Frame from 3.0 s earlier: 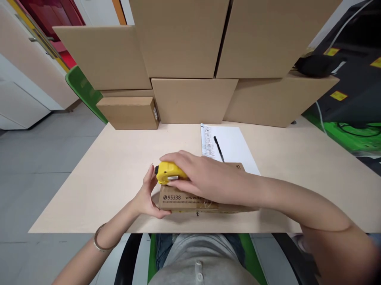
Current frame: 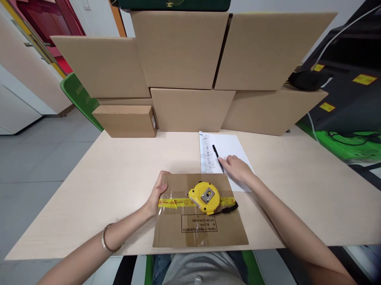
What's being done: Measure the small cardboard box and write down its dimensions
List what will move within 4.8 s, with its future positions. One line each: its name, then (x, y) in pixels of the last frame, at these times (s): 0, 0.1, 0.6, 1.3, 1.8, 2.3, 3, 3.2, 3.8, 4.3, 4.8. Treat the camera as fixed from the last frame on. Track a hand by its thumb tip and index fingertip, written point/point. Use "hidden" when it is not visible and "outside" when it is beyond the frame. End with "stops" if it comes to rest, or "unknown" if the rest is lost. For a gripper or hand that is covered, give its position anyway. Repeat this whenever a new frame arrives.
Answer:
yellow tape measure: (205, 197) (205, 197) (205, 197) (205, 197) (205, 197) (205, 197) (205, 197) (203, 197) (165, 195) (240, 196) (253, 199)
black pen: (218, 158) (217, 157) (232, 155) (233, 159) (232, 159) (232, 162) (221, 158) stops
right hand: (219, 158)/(223, 163) (218, 161)/(220, 161) (213, 160)/(213, 161) (211, 163)/(211, 163) (211, 164)/(210, 162) (210, 165)/(210, 163) (225, 155)/(228, 163) (213, 185)/(213, 175) (169, 204)/(166, 181) (237, 204)/(233, 189) (245, 204)/(239, 190)

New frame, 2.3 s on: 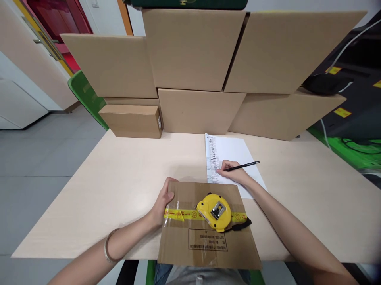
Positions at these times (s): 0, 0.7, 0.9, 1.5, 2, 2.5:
yellow tape measure: (215, 211) (215, 211) (215, 207) (175, 205) (255, 210) (270, 213)
black pen: (240, 167) (228, 163) stops
left hand: (173, 192)/(177, 189) (174, 188)/(174, 176) (172, 189)/(178, 186) (163, 186)/(175, 189) (170, 199)/(175, 189) (171, 199)/(174, 189)
right hand: (216, 168)/(216, 166) (233, 160)/(235, 168) (223, 193)/(221, 181) (177, 212)/(173, 187) (248, 214)/(243, 197) (256, 214)/(249, 199)

